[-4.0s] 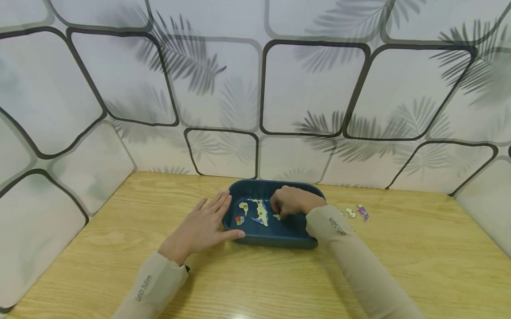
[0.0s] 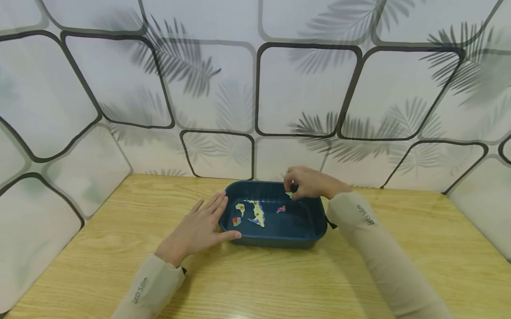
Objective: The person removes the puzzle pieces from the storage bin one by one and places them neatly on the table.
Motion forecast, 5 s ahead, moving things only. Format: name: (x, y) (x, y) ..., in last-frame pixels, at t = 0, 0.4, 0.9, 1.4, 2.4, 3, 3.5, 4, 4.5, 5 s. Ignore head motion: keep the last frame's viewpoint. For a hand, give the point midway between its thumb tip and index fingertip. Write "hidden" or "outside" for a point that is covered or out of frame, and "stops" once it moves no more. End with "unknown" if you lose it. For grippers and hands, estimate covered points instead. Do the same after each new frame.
small pale green puzzle piece: (290, 195) (305, 193) (323, 194) (338, 197) (366, 210) (370, 214) stops
right hand: (290, 196) (304, 194) (322, 195) (336, 198) (365, 208) (369, 209) (349, 191) (324, 185) (305, 184) (292, 187)

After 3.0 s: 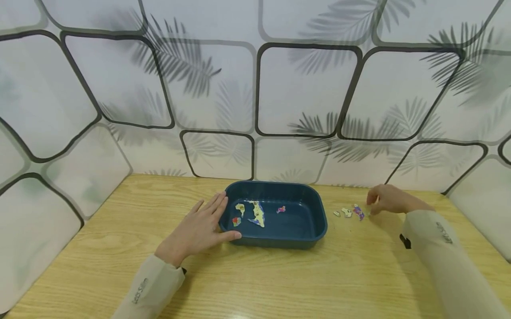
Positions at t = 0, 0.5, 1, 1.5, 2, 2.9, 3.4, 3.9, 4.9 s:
right hand: (369, 209) (349, 192) (324, 186) (306, 184) (292, 187) (276, 198) (283, 208) (280, 210) (279, 212)

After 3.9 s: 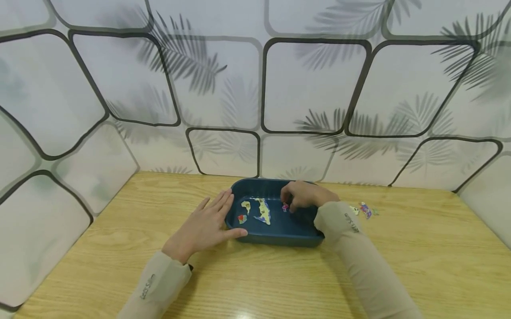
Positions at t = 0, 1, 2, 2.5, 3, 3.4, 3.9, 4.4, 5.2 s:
small pink puzzle piece: (286, 207) (285, 208) (281, 206) (286, 194) (298, 190) (311, 191) (323, 190) (336, 191) (358, 196)
right hand: (286, 207) (285, 209) (281, 206) (285, 195) (297, 191) (310, 192) (321, 192) (334, 194) (356, 198)

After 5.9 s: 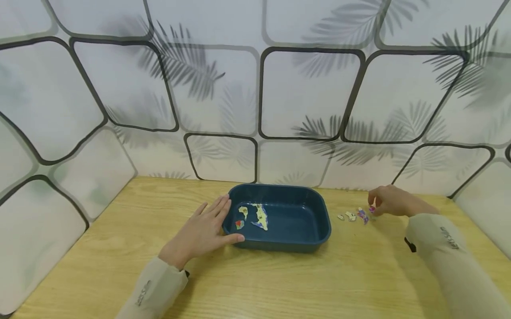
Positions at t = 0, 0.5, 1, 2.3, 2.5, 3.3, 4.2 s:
small pink puzzle piece: (373, 209) (382, 216) (383, 219) hidden hidden (381, 219) (381, 219)
right hand: (372, 211) (381, 217) (383, 214) (310, 186) (296, 187) (263, 198) (246, 210)

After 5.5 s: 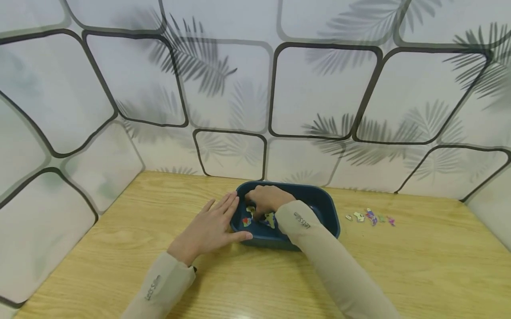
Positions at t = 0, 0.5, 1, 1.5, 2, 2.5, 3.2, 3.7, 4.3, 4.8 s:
small curved yellow puzzle piece: (251, 210) (250, 210) (252, 204) (268, 188) (291, 183) (308, 185) (327, 187) (348, 190) (369, 195) (380, 200)
right hand: (250, 213) (249, 215) (250, 210) (266, 193) (288, 188) (305, 190) (323, 192) (343, 194) (364, 200) (377, 205)

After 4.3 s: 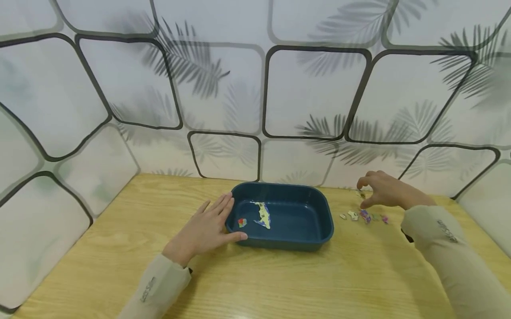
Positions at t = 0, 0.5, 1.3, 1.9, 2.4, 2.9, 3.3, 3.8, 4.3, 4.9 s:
small curved yellow puzzle piece: (362, 194) (373, 199) (389, 210) (392, 215) stops
right hand: (358, 199) (370, 204) (389, 215) (393, 220) (374, 200) (338, 188) (320, 186) (298, 185) (280, 191) (261, 198)

